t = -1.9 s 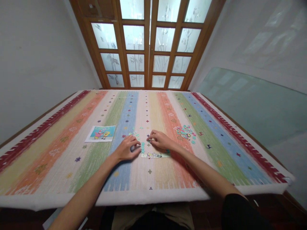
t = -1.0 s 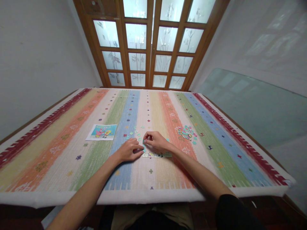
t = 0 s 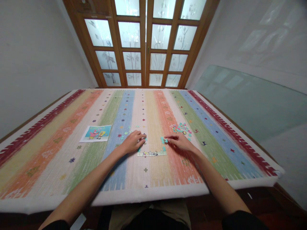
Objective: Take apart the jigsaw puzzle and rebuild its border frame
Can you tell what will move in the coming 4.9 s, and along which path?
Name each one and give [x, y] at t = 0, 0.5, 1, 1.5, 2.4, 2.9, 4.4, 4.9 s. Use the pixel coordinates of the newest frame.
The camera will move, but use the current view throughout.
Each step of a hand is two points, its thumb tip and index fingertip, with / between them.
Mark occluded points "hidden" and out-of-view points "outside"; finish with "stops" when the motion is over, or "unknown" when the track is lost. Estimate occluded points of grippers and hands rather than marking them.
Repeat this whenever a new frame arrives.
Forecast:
teal puzzle piece: [145, 138] [143, 137] [138, 143] stops
left hand: [144, 141]/[146, 140] [143, 140]/[143, 139] [137, 140]/[137, 142] [139, 141]/[138, 143] [139, 141]/[138, 144] [156, 159]/[157, 158] [165, 161]/[165, 153] [165, 160]/[165, 153]
right hand: [167, 140]/[164, 140] [169, 142]/[165, 143] [168, 144]/[165, 145] [167, 145]/[165, 145] [167, 145]/[166, 145] [164, 144]/[163, 146] [165, 143]/[164, 144] [164, 143]/[162, 143]

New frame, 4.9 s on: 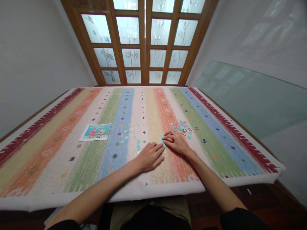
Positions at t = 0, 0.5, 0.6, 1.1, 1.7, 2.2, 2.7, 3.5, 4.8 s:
partly built puzzle border: [164, 150] [164, 150] [152, 151] stops
left hand: [165, 158]/[165, 151] [140, 151]/[143, 139] [139, 153]/[142, 140] [138, 153]/[140, 140] [139, 153]/[140, 139] [137, 152]/[139, 140] [136, 148]/[139, 140] [123, 133]/[126, 131] [122, 138]/[121, 137]
right hand: [164, 141]/[162, 141] [165, 139]/[162, 141] [165, 141]/[161, 138] [165, 153]/[160, 136] [165, 153]/[160, 137] [166, 152]/[160, 137] [165, 151]/[160, 137] [164, 140]/[160, 139] [167, 138]/[160, 138]

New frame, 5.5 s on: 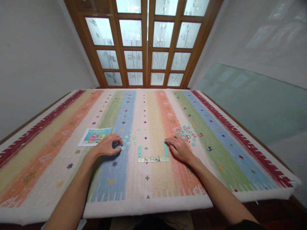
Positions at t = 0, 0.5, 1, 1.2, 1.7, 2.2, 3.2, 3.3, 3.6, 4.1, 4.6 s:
teal puzzle piece: hidden hidden hidden hidden [130, 131] [134, 137] [140, 143] stops
left hand: [119, 149]/[121, 147] [122, 147]/[123, 146] [124, 138]/[126, 136] [126, 136]/[127, 132] [130, 132]/[131, 130] [133, 136]/[134, 136] [139, 143]/[139, 144] [139, 143]/[140, 144] [140, 144]/[140, 145] [130, 135]/[132, 135] [132, 138]/[133, 138]
right hand: [170, 144]/[164, 144] [169, 144]/[163, 144] [169, 144]/[163, 144] [168, 144]/[163, 144] [168, 144]/[163, 144] [168, 144]/[164, 141] [168, 144]/[164, 141] [168, 144]/[164, 141] [168, 144]/[163, 141] [169, 144]/[164, 141] [162, 140]/[159, 139]

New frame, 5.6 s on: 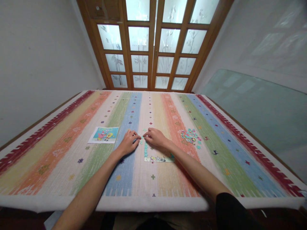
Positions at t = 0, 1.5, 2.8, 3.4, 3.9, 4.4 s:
teal puzzle piece: [144, 136] [149, 142] stops
left hand: [139, 140]/[141, 140] [144, 147]/[145, 145] [145, 147]/[145, 145] [139, 143]/[139, 142] stops
right hand: [145, 137]/[143, 137] [150, 144]/[150, 143] [149, 144]/[148, 145] [146, 132]/[142, 131] [156, 135]/[151, 134] [156, 135]/[153, 134]

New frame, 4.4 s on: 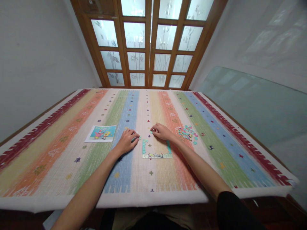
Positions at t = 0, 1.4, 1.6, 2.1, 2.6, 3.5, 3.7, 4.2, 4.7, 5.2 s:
pale teal puzzle piece: hidden hidden [141, 137] [141, 137] [141, 136] [153, 134] [153, 134] [142, 133] [141, 133] [140, 134]
left hand: [138, 139]/[139, 139] [138, 138]/[139, 137] [134, 135]/[136, 134] [128, 134]/[130, 133] [130, 134]/[130, 134] [136, 136]/[137, 135] [137, 136]/[138, 136] [136, 140]/[136, 137] [136, 136]/[138, 136] [137, 136]/[140, 136]
right hand: [154, 132]/[151, 132] [150, 141]/[149, 141] [150, 141]/[149, 142] [143, 137]/[142, 136] [142, 137]/[141, 135] [154, 135]/[153, 136] [153, 135]/[153, 135] [145, 135]/[142, 135] [143, 135]/[140, 133] [142, 136]/[139, 135]

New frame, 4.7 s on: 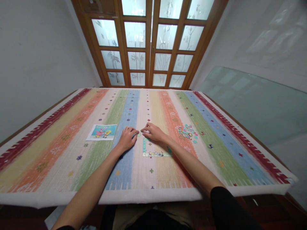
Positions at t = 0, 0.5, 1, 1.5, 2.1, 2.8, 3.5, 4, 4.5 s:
pale teal puzzle piece: [141, 132] [140, 133] [142, 134] [150, 138] [149, 139] [150, 139] [150, 139] [150, 139] hidden
pale teal puzzle piece: hidden hidden hidden [143, 129] [143, 129] [143, 129] [143, 129] [150, 130] [154, 138]
teal puzzle piece: hidden hidden hidden hidden hidden [134, 139] [134, 139] [136, 138] [144, 138]
left hand: [136, 135]/[139, 134] [138, 135]/[140, 135] [136, 136]/[140, 137] [144, 145]/[149, 143] [145, 146]/[149, 145] [130, 142]/[132, 135] [131, 139]/[134, 135] [137, 139]/[137, 138] [143, 137]/[143, 138]
right hand: [144, 134]/[141, 132] [142, 135]/[139, 133] [143, 135]/[142, 134] [153, 138]/[151, 139] [152, 138]/[151, 139] [157, 135]/[156, 134] [145, 132]/[142, 129] [151, 131]/[149, 131] [155, 138]/[153, 139]

